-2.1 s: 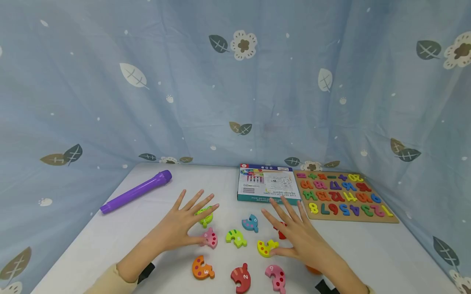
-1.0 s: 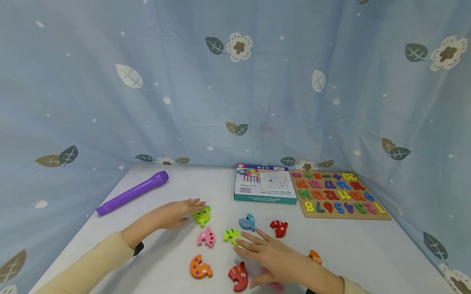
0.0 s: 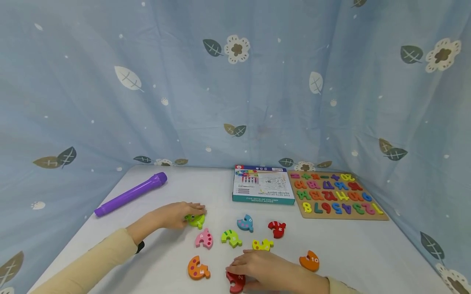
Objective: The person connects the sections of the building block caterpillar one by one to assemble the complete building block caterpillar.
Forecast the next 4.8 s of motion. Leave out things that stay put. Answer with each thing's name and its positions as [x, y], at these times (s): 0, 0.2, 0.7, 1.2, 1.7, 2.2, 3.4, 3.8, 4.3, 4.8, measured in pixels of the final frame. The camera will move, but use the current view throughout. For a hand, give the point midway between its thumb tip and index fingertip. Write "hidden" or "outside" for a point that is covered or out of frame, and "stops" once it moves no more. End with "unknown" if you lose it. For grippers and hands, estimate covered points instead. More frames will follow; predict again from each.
red number 2 caterpillar block: [236, 281] [236, 281] [234, 276] [227, 260] [224, 242] [218, 228] [207, 217] stops
left hand: [193, 218] [189, 218] [187, 222] stops
right hand: [232, 286] [231, 286] [230, 281] [222, 265] [219, 246] [214, 232] [201, 221] stops

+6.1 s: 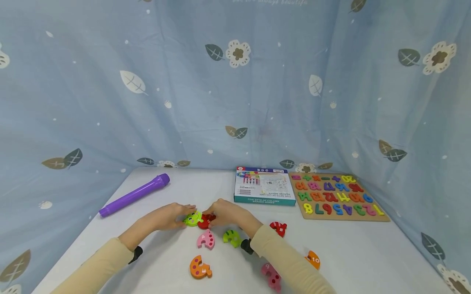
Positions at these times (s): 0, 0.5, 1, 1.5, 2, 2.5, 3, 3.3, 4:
right hand: [202, 224] [202, 224] [203, 224] [208, 231] [206, 251] [204, 271] [193, 275] [193, 275] [206, 281]

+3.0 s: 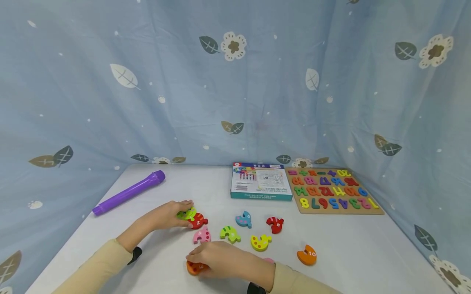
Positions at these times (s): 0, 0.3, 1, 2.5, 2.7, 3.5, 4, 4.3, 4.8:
orange number 3 caterpillar block: [196, 266] [197, 268] [204, 269] [208, 270] [212, 276] [213, 276] [209, 276] [209, 277] [213, 273]
right hand: [190, 273] [191, 273] [203, 278] [203, 279] [207, 285] [214, 278] [205, 282] [201, 285] [204, 279]

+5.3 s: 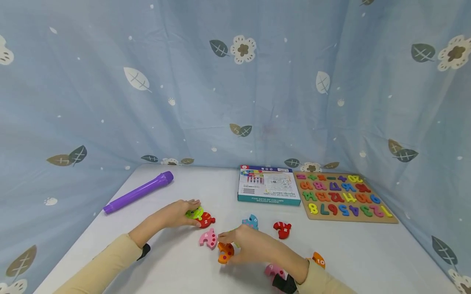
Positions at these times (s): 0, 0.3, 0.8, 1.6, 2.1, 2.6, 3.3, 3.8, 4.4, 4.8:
orange number 3 caterpillar block: [226, 252] [227, 241] [225, 226] [218, 217] [215, 218] [214, 219] [213, 218] [215, 216] [215, 218] [214, 220]
pink dotted caterpillar block: [209, 238] [209, 238] [209, 238] [209, 238] [209, 238] [209, 238] [209, 238] [209, 239] [210, 248] [218, 240]
right hand: [218, 257] [220, 245] [219, 230] [212, 220] [210, 220] [210, 223] [205, 233] [204, 246] [204, 254] [212, 246]

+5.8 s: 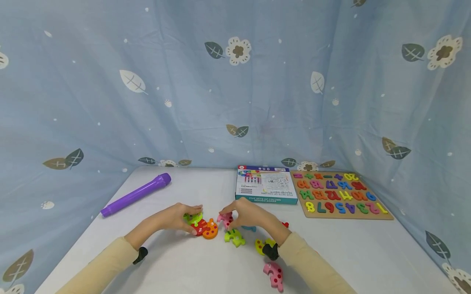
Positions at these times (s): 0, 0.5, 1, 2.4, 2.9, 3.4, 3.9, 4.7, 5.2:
red number 2 caterpillar block: [200, 228] [197, 236] [197, 238] [195, 236] [195, 237] [195, 237] hidden hidden [196, 236]
orange number 3 caterpillar block: [210, 230] [208, 240] [207, 243] [204, 243] [204, 243] [203, 244] hidden hidden [203, 243]
pink dotted caterpillar block: [225, 219] [219, 223] [215, 228] [213, 231] [213, 233] [212, 232] hidden hidden [214, 233]
left hand: [197, 224] [197, 231] stops
right hand: [221, 225] [214, 229] [209, 233] [206, 239] [208, 236] [218, 235] [229, 235] [231, 242] [231, 242]

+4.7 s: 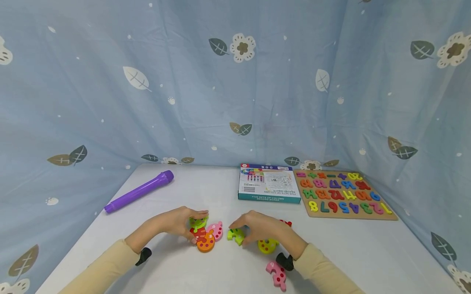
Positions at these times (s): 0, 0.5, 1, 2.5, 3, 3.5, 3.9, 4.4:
green striped caterpillar block: [236, 235] [236, 235] [236, 229] [224, 221] stops
right hand: [233, 241] [233, 241] [232, 234] [219, 226] [219, 229] [219, 229] [225, 229] [235, 227]

